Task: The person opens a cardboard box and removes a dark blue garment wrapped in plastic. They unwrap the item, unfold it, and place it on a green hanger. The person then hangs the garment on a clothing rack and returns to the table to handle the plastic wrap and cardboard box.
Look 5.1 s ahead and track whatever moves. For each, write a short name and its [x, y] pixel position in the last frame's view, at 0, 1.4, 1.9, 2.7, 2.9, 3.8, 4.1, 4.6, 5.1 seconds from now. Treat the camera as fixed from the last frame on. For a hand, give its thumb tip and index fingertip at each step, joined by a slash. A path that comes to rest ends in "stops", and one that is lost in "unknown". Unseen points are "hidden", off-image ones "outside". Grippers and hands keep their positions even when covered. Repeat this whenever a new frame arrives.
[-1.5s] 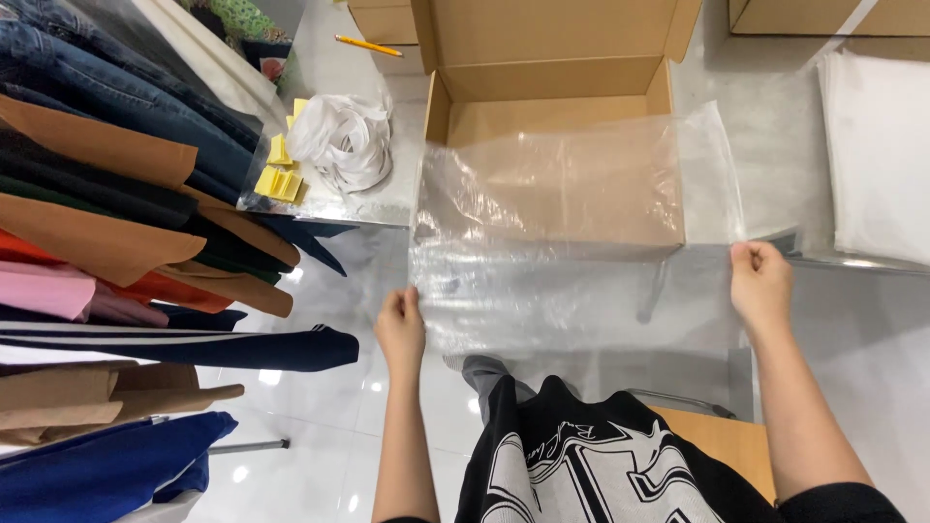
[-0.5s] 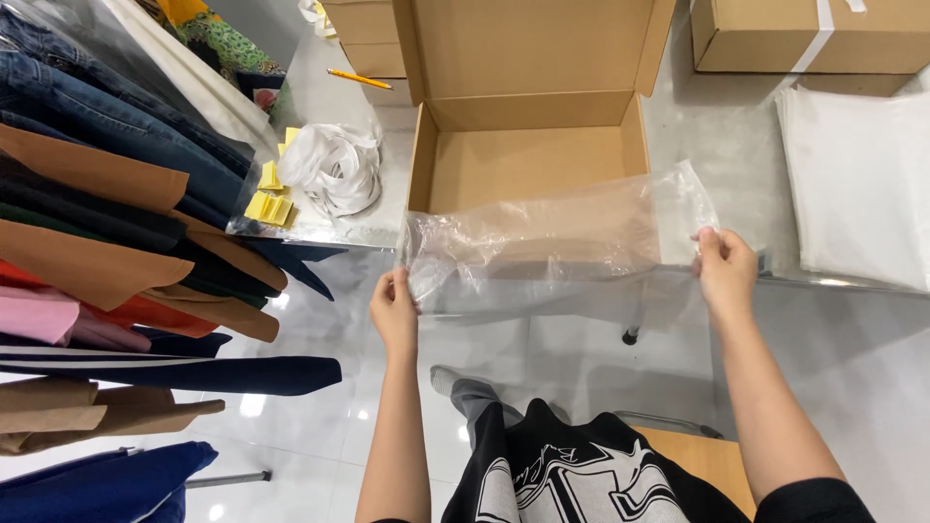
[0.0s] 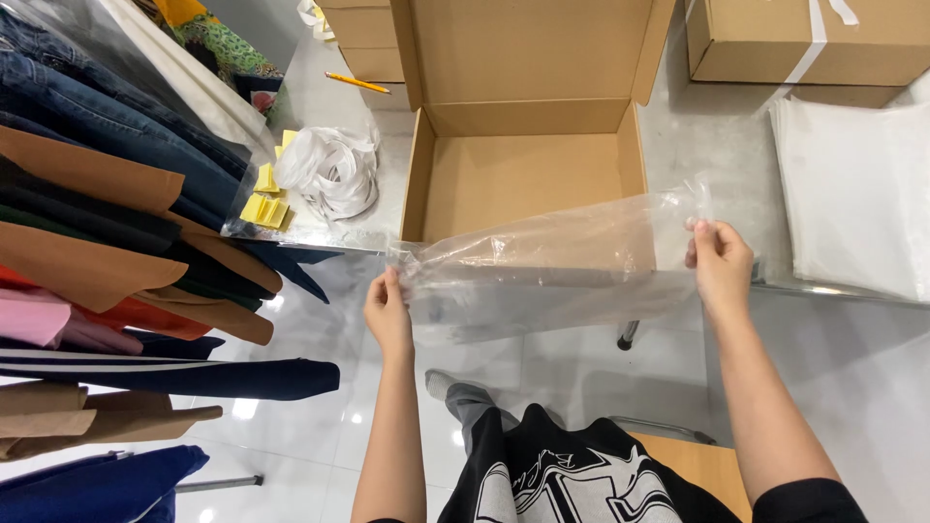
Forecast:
clear plastic bag: [552, 264] [560, 274] [551, 226] [576, 261] [578, 261] [583, 311] [579, 270] [486, 195] [456, 227]
left hand: [389, 270]/[402, 280] [374, 275]/[380, 279] [375, 221]/[372, 219] [534, 209]/[528, 211] [531, 213]/[523, 219] [546, 200]/[549, 197] [506, 130]/[502, 135] [384, 84]/[396, 27] [373, 213]/[371, 209]
right hand: [703, 224]/[686, 226] [732, 183]/[729, 195] [676, 116]/[684, 116] [643, 358]/[659, 353] [564, 320]/[601, 326] [723, 410]/[717, 402] [782, 376]/[768, 377] [609, 248]/[687, 191] [511, 217]/[550, 194]

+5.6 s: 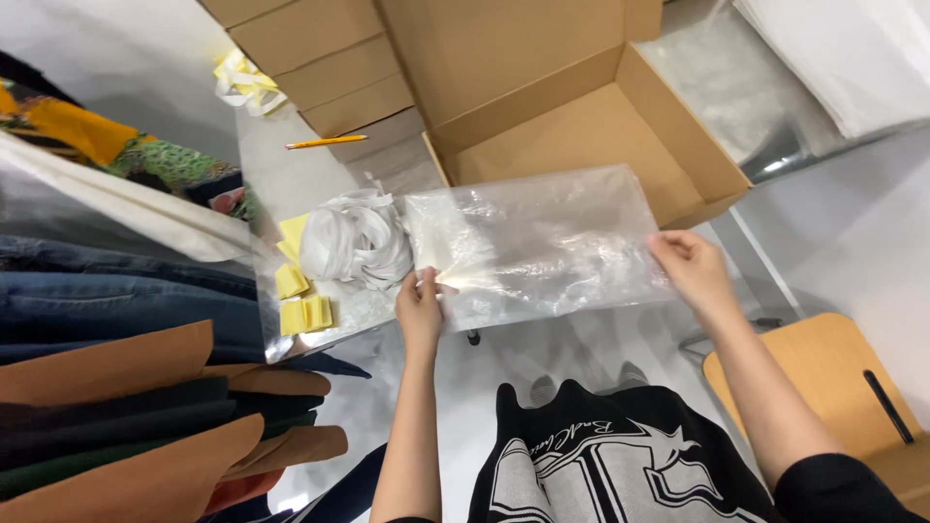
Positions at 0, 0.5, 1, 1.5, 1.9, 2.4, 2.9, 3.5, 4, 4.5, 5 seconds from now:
clear plastic bag: [535, 247] [564, 223] [820, 132] [898, 6] [875, 37] [863, 40] [866, 36] [851, 52] [871, 30] [867, 38] [860, 49]
left hand: [431, 269]/[438, 274] [442, 233]/[465, 249] [719, 95]/[718, 60] outside [805, 45]/[778, 49] [788, 61]/[775, 62] [793, 58]/[785, 58] [792, 73]/[764, 71] [791, 74]/[755, 56] [828, 60]/[851, 26] [850, 10]/outside
right hand: [651, 239]/[654, 235] [697, 240]/[700, 244] outside/[922, 218] [916, 113]/[898, 126] [923, 110]/[900, 136] outside outside outside outside [888, 51]/[907, 28] [889, 69]/[899, 37]

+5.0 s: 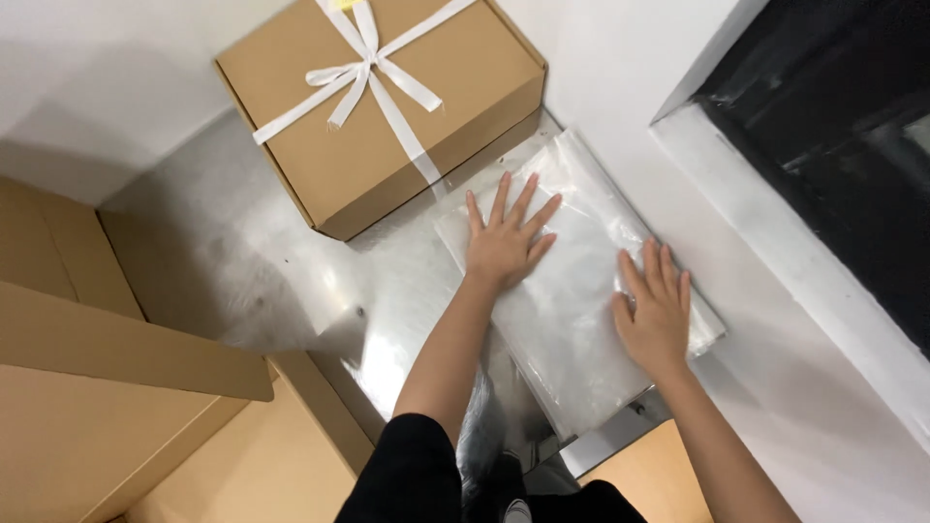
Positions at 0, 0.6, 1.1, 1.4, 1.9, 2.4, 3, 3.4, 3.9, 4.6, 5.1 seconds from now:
clear plastic bag: [577, 283] [581, 276] [577, 275] [578, 276] [577, 281] [563, 337] stops
plain cardboard mailer box: [189, 436] [189, 436] [189, 436] [189, 436] [189, 436] [189, 436] [246, 443] [260, 450] [320, 440] [289, 468] [315, 488]
left hand: [556, 236]/[560, 198] [550, 228]/[563, 197] [560, 234]/[565, 199] [562, 235]/[568, 199] [549, 243]/[550, 229] [519, 434]/[507, 360] outside outside outside outside outside
right hand: [616, 297]/[622, 254] [531, 255]/[569, 203] [542, 351]/[594, 266] [563, 378]/[608, 290] [570, 407]/[615, 309] [565, 386]/[599, 309] [173, 410]/[161, 348] [210, 508]/[232, 425] outside outside/[387, 519] outside

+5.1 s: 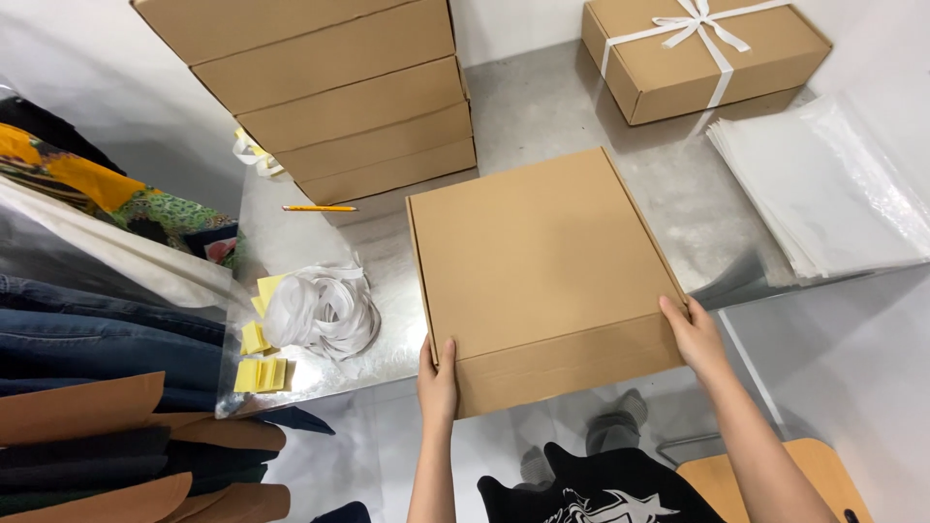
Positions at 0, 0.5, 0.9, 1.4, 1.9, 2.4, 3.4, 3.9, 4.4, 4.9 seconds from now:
plain cardboard mailer box: [541, 279] [564, 241] [537, 209] [536, 188] [532, 185] [532, 196] [694, 21] outside outside outside
left hand: [453, 336]/[431, 330] [349, 310]/[394, 279] [380, 259]/[362, 240] [380, 234]/[354, 209] [344, 201]/[303, 163] [368, 218]/[367, 188] [470, 108]/[434, 71] [183, 88]/[115, 72] outside [290, 25]/outside
right hand: [651, 294]/[669, 293] [777, 239]/[718, 225] [673, 197]/[705, 165] [673, 174]/[706, 143] [707, 122]/[756, 56] [703, 141]/[695, 129] [853, 164]/outside [565, 25]/outside outside outside

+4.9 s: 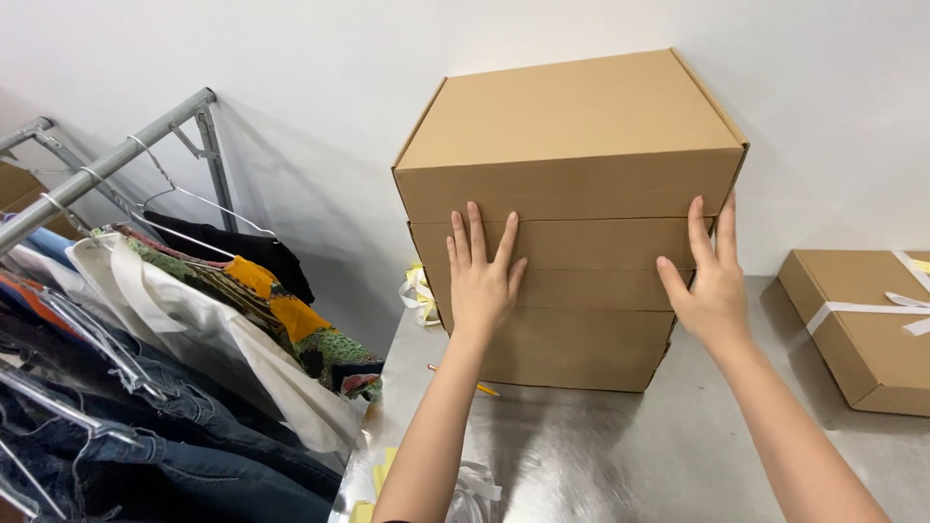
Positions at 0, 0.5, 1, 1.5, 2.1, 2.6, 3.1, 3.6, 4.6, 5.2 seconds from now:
plain cardboard mailer box: [567, 138] [585, 199] [585, 199] [585, 199] [585, 199] [585, 199] [585, 199] [585, 199] [585, 199] hidden
cardboard box tied with white ribbon: [869, 327] [869, 327] [869, 327] [869, 327] [869, 327] [869, 327] outside [886, 353] [801, 380] [815, 393]
left hand: [525, 260]/[516, 216] [535, 291]/[501, 251] [541, 397]/[522, 339] outside/[612, 491] outside/[675, 479] [840, 410]/[810, 406] [855, 377]/[836, 393] [777, 395]/[768, 415] [755, 464]/[727, 462] [753, 453]/[712, 451]
right hand: [666, 261]/[697, 199] [674, 322]/[713, 262] [687, 501]/[702, 470] outside outside outside outside outside outside outside

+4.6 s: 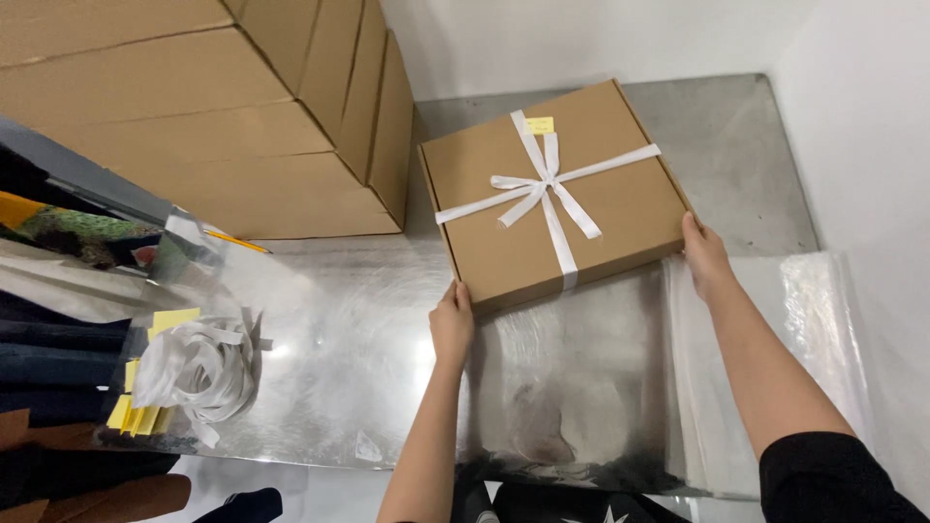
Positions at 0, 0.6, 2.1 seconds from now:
cardboard box tied with white ribbon: [552, 196] [540, 208] [400, 363]
left hand: [460, 282]/[455, 281] [415, 277]/[410, 277] [249, 438]/[246, 405]
right hand: [679, 208]/[684, 223] [667, 239]/[675, 248] outside

